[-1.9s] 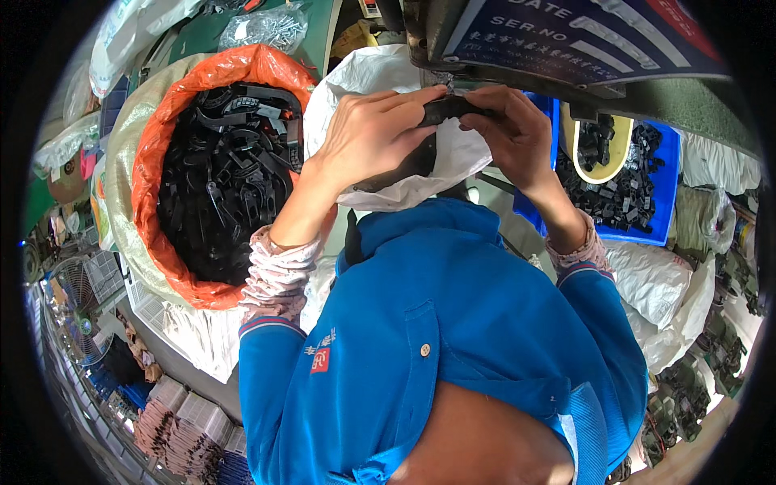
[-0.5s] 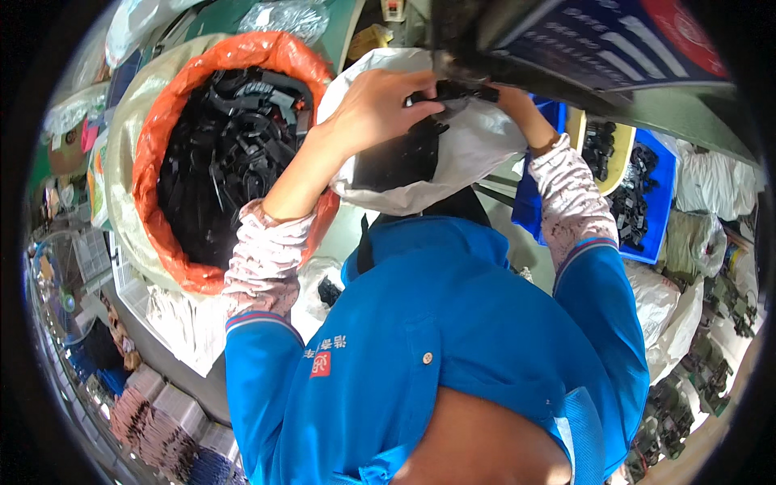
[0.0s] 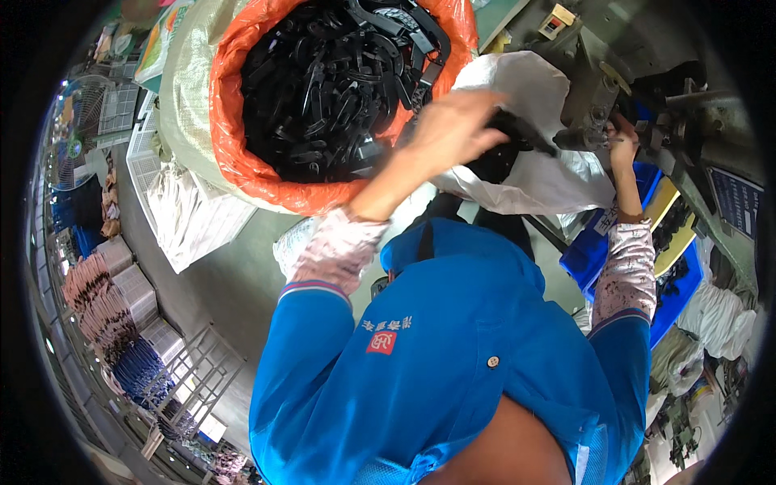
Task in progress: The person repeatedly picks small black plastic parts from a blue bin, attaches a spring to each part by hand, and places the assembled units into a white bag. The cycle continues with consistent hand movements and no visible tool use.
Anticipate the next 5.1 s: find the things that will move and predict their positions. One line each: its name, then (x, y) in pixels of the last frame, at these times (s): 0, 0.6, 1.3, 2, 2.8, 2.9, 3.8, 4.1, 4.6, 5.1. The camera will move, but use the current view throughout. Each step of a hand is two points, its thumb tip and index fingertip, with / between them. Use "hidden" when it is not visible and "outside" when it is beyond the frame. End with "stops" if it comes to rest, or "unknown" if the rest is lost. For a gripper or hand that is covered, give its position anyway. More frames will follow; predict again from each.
curved black plastic arm: hidden hidden (559, 241) (599, 289) (633, 287) (633, 288) (634, 295) (633, 310) (617, 286) (581, 250)
small metal spring: hidden hidden hidden (628, 272) (653, 306) (649, 311) (644, 325) (661, 313) hidden hidden
black plastic sleeve: hidden hidden hidden hidden hidden hidden hidden (662, 294) (646, 263) (619, 242)
left hand: (501, 135)/(503, 97) (318, 80)/(302, 65) (586, 231)/(582, 220) (620, 292)/(623, 280) (629, 295)/(638, 286) (624, 292)/(632, 288) (650, 306)/(647, 296) (664, 294)/(660, 287) (642, 273)/(635, 269) (607, 240)/(607, 233)
right hand: (605, 121)/(611, 112) (618, 137)/(611, 133) (620, 281)/(621, 277) (628, 277)/(633, 270) (655, 310)/(656, 306) (651, 316)/(652, 312) (642, 331)/(648, 325) (654, 322)/(663, 319) (635, 286)/(655, 275) (606, 253)/(626, 230)

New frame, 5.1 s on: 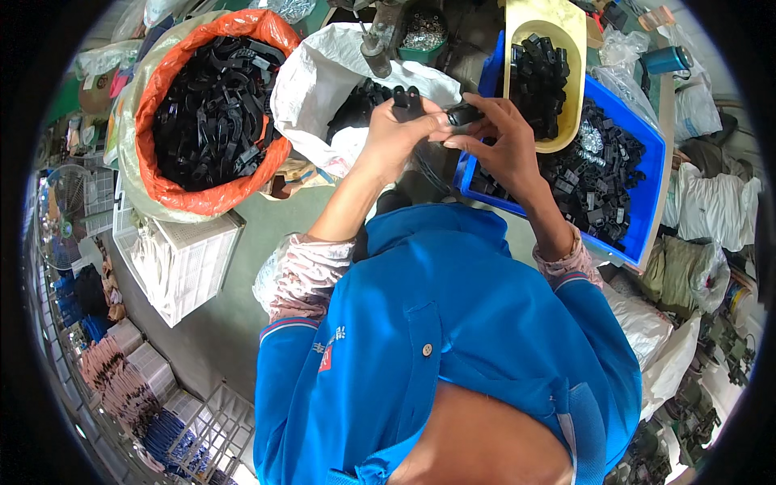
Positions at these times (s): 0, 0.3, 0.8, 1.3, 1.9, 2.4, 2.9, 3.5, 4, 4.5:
curved black plastic arm: (418, 143) (406, 133) (401, 142) (415, 172) (436, 174) (445, 171) (486, 157) (493, 170) (464, 125) (419, 96)
black plastic sleeve: (463, 115) (450, 122) (447, 120) (476, 123) (487, 137) (479, 146) (496, 153) hidden hidden hidden
left hand: (439, 117)/(440, 113) (428, 121)/(427, 113) (423, 115)/(423, 107) (446, 159)/(455, 134) (467, 164)/(474, 150) (474, 161)/(477, 149) (497, 168)/(507, 139) (505, 173)/(501, 164) (474, 142)/(456, 135) (433, 110)/(415, 108)
right hand: (457, 135)/(465, 99) (468, 124)/(457, 113) (464, 122)/(453, 114) (503, 111)/(493, 105) (501, 127)/(495, 123) (496, 136)/(491, 132) (508, 155)/(510, 162) (535, 165)/(525, 167) (526, 92)/(520, 81) (482, 94)/(482, 71)

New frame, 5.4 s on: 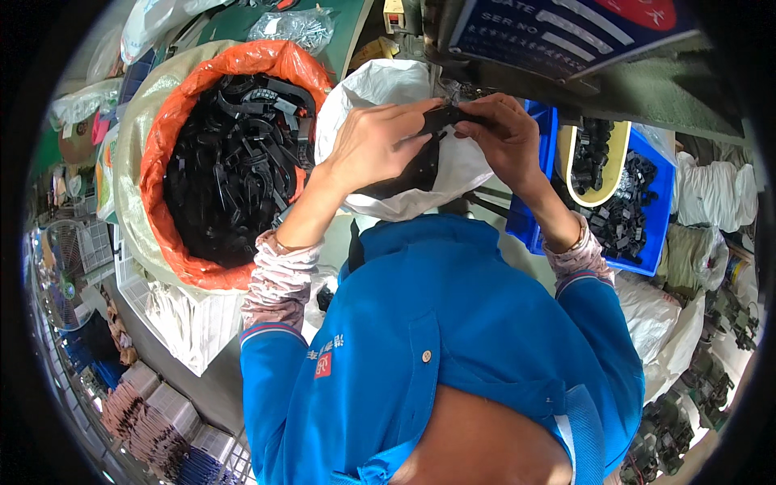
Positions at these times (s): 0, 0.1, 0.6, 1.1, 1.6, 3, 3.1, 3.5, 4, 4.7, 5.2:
curved black plastic arm: (426, 122) (428, 111) (419, 104) (420, 100) (375, 142) hidden hidden hidden hidden hidden hidden
curved black plastic arm: hidden hidden hidden hidden hidden (331, 178) (351, 189) (438, 204) (554, 223) (562, 222) (563, 218)
black plastic sleeve: hidden hidden hidden hidden hidden hidden hidden hidden (574, 237) (575, 224) (575, 216)
black plastic hinge piece: (466, 116) (470, 107) (464, 101) (471, 101) hidden hidden hidden hidden hidden hidden hidden
left hand: (418, 139)/(424, 122) (415, 128)/(420, 114) (417, 116)/(416, 99) (417, 116)/(414, 102) (362, 148)/(355, 128) (317, 185)/(321, 155) (336, 195)/(337, 164) (457, 200)/(454, 194) (567, 235)/(562, 222) (570, 234)/(572, 214) (571, 227)/(575, 209)
right hand: (464, 128)/(461, 108) (464, 118)/(463, 98) (475, 103)/(470, 93) (472, 85)/(475, 72) (488, 77)/(490, 65) (447, 87)/(444, 85) (445, 84)/(436, 84) (506, 209)/(507, 202) (573, 247)/(573, 229) (596, 234)/(598, 235) (586, 225)/(588, 214)

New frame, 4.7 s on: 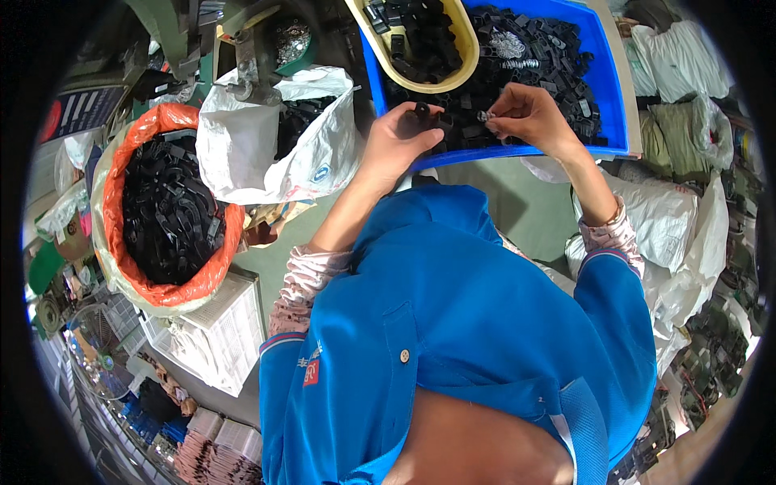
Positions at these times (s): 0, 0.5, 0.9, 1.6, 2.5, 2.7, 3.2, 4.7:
curved black plastic arm: (424, 124) (408, 119) (370, 109) (344, 99) (367, 159) (370, 161) (376, 153) (365, 110)
black plastic sleeve: (445, 120) (423, 109) (395, 102) (379, 81) (392, 90) (393, 94) (393, 109) hidden
left hand: (439, 133)/(438, 111) (432, 124)/(427, 102) (389, 100)/(378, 86) (359, 98)/(354, 92) (382, 140)/(387, 111) (385, 138)/(391, 111) (389, 131)/(392, 107) (376, 114)/(368, 124)
right hand: (489, 121)/(496, 121) (443, 113)/(429, 98) (411, 110)/(407, 96) (400, 76)/(390, 70) (408, 67)/(399, 66) (404, 74)/(400, 71) (405, 81)/(401, 79) (392, 19)/(386, 8)

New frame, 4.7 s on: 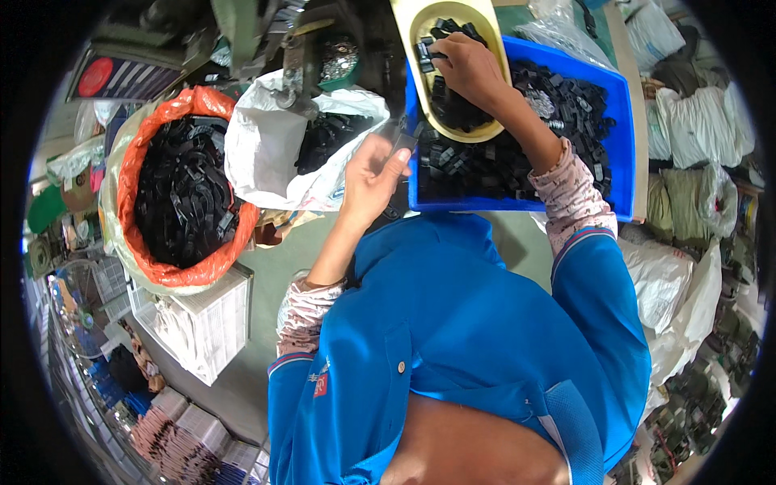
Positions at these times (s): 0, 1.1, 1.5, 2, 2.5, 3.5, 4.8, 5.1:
curved black plastic arm: (398, 145) (297, 133) (278, 116) (280, 98) (268, 99) hidden hidden hidden
black plastic hinge piece: hidden (334, 103) (304, 99) (309, 81) (299, 83) hidden hidden hidden
left hand: (407, 152)/(398, 159) (304, 150)/(289, 155) (276, 131)/(272, 101) (280, 111)/(283, 81) (266, 112)/(264, 101) (195, 141)/(187, 131) (499, 171)/(494, 157) (509, 166)/(503, 162)
right hand: (437, 60)/(434, 47) (335, 114)/(328, 98) (303, 111)/(298, 97) (309, 90)/(304, 79) (359, 68)/(350, 55) (315, 79)/(310, 77) (499, 180)/(503, 170) (554, 123)/(557, 115)

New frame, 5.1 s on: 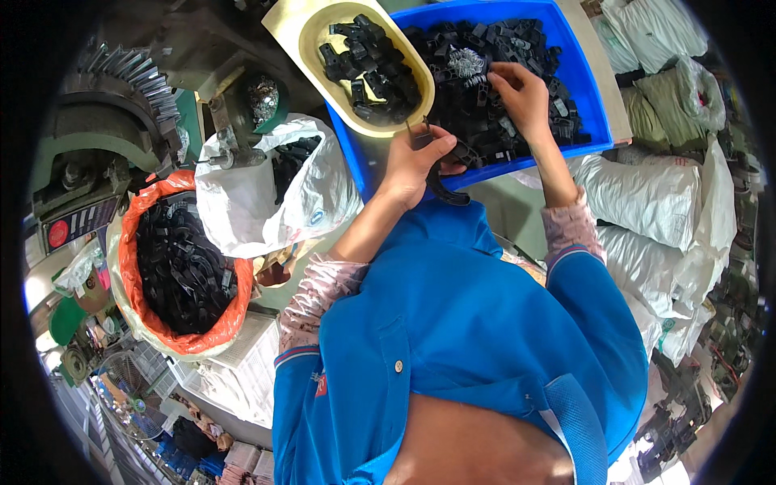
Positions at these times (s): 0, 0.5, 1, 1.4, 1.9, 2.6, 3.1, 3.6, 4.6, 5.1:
curved black plastic arm: (433, 167) (454, 159) (460, 151) (431, 136) (352, 142) (323, 161) (342, 192) (350, 187) (314, 165) (258, 176)
small metal spring: (479, 79) (498, 99) (500, 115) (464, 130) hidden hidden hidden hidden hidden hidden
black plastic sleeve: (461, 154) (470, 151) (482, 130) (455, 132) (388, 121) (349, 122) (355, 112) (359, 136) hidden hidden
black plastic hinge piece: hidden hidden hidden hidden hidden hidden hidden hidden (350, 60) (269, 145)
left hand: (453, 140)/(447, 138) (471, 130)/(469, 122) (485, 138)/(480, 120) (465, 143)/(452, 120) (376, 123)/(366, 114) (324, 135)/(322, 133) (345, 164)/(347, 141) (360, 166)/(361, 144) (328, 167)/(313, 173) (271, 181)/(260, 193)
right hand: (490, 75)/(492, 66) (508, 100)/(507, 92) (509, 112)/(499, 107) (478, 128)/(468, 120) (394, 140)/(391, 110) (361, 115)/(350, 108) (367, 90)/(354, 88) (362, 118)/(355, 113) (348, 64)/(340, 43) (274, 145)/(262, 130)

